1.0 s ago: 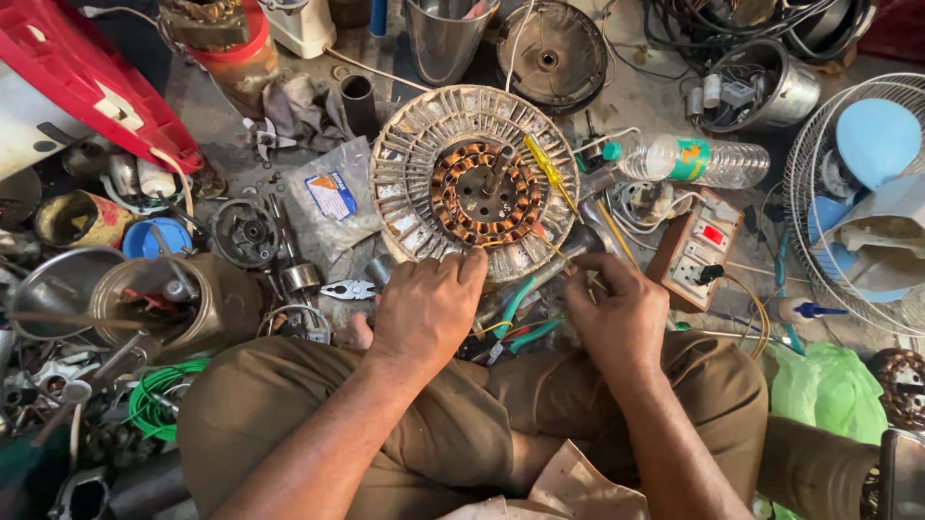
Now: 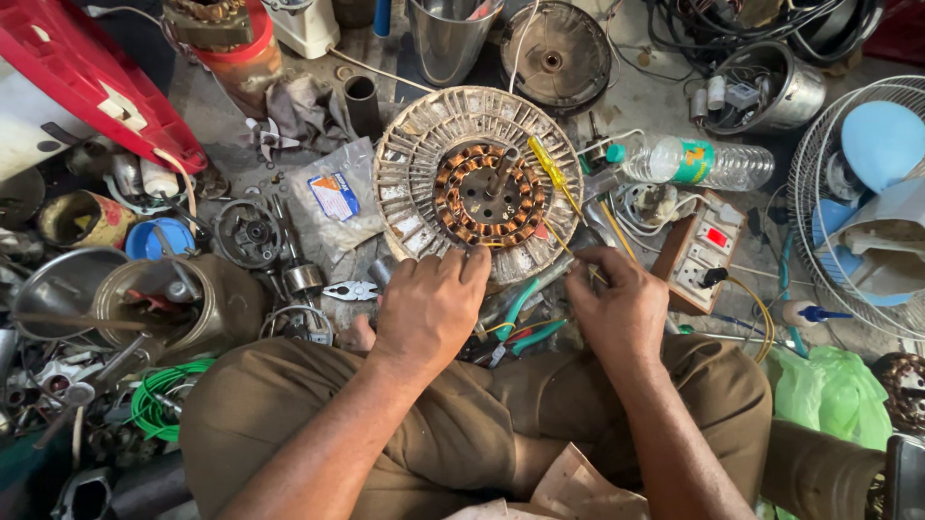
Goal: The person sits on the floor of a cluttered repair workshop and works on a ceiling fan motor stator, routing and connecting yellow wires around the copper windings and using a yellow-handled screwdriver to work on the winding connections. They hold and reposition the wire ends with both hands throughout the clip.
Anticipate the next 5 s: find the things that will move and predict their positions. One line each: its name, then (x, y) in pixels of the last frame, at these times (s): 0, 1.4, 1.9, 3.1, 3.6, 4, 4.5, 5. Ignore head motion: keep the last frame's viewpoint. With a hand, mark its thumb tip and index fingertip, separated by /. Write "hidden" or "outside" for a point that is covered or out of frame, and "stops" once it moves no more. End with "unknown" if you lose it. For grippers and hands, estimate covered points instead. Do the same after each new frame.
yellow wire lead: (490, 244) (490, 346) (484, 249) stops
yellow wire lead: (568, 253) (618, 254) (589, 229) stops
left hand: (465, 278)/(476, 247) (465, 287)/(463, 276) (474, 263)/(466, 260) stops
right hand: (576, 267)/(583, 255) (621, 255)/(622, 241) (591, 238)/(604, 227) stops

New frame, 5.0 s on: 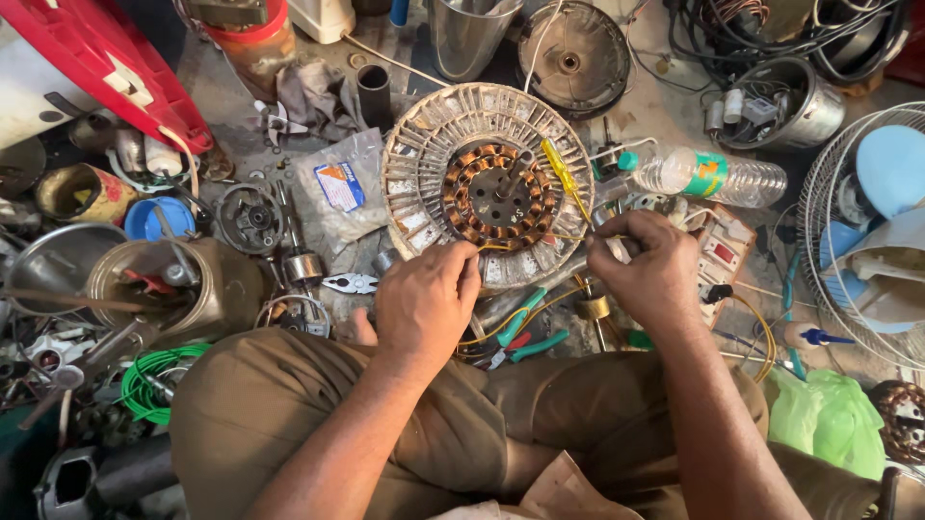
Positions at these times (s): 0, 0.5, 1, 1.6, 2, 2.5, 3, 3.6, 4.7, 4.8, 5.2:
yellow wire lead: (593, 235) (592, 236) (596, 229) (597, 232) (601, 225) (599, 241) (587, 257) (590, 255) (595, 250) stops
right hand: (594, 243)/(605, 233) (597, 242)/(608, 232) (604, 235)/(614, 226) (601, 238)/(613, 230) (606, 228)/(616, 219) (604, 245)/(614, 243) (577, 255)/(589, 249) (582, 255)/(593, 250) (587, 255)/(596, 244) stops

